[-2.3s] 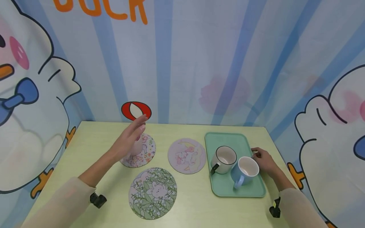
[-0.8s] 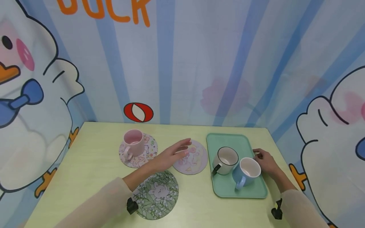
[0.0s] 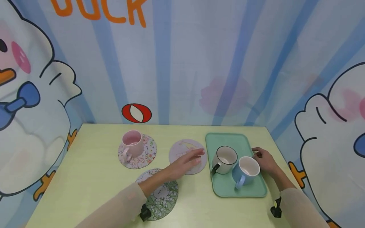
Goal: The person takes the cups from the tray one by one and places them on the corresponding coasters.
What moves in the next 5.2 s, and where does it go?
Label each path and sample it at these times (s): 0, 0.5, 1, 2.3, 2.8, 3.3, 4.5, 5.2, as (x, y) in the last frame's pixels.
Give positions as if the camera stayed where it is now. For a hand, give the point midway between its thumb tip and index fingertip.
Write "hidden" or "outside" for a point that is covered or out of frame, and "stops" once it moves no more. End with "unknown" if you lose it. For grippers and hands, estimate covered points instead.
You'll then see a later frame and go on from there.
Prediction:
white mug with black rim and handle: (225, 160) (225, 160) (225, 160) (226, 159) (226, 159) (226, 159) (226, 156) (220, 150)
left hand: (200, 151) (204, 154) (209, 158) (218, 166) (219, 167) (218, 166) (217, 161) (211, 155)

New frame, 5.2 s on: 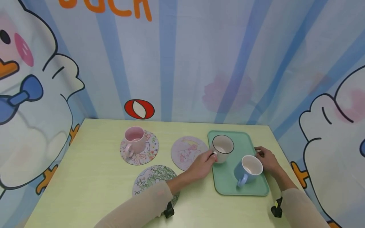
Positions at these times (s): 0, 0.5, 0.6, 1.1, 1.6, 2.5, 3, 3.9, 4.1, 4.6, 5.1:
white mug with black rim and handle: (222, 148) (214, 146) (213, 145) (205, 143) (196, 142) (193, 142) stops
left hand: (213, 154) (208, 152) (206, 151) (199, 149) (192, 147) (189, 147) (189, 149) (190, 150) (189, 150) (180, 140) (179, 138)

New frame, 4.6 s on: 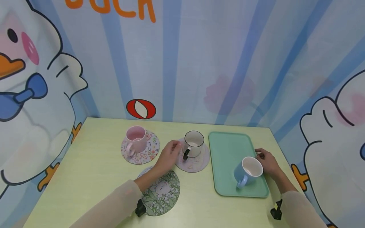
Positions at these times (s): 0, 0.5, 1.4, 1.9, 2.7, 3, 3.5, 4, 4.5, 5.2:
left hand: (181, 140) (180, 139) (189, 136) (196, 138) (209, 145) (212, 147) (215, 153) (221, 159) (226, 162) (233, 171)

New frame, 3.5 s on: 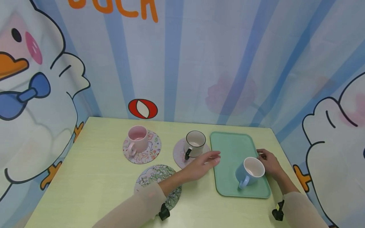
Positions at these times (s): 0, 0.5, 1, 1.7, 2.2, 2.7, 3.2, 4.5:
left hand: (216, 153) (222, 159) (227, 163) (235, 171) (237, 173) (240, 175) (244, 180) (233, 172)

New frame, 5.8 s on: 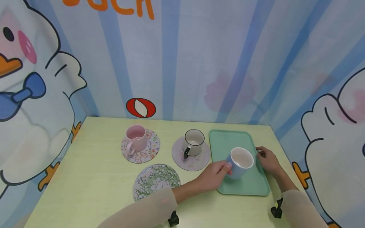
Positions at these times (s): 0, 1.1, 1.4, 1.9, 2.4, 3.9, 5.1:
light blue mug: (240, 163) (223, 161) (217, 161) (210, 163) (199, 165) (183, 166) (168, 168)
left hand: (227, 165) (210, 163) (204, 162) (197, 163) (185, 163) (170, 166) (157, 167)

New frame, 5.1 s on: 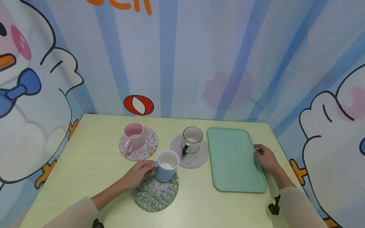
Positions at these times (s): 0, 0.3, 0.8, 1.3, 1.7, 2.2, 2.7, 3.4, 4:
light blue mug: (167, 166) (165, 167) (162, 168) (163, 168) (159, 167) (157, 169) (154, 174) stops
left hand: (155, 164) (154, 165) (152, 168) (152, 168) (150, 167) (146, 172) (147, 182) (152, 186) (151, 187)

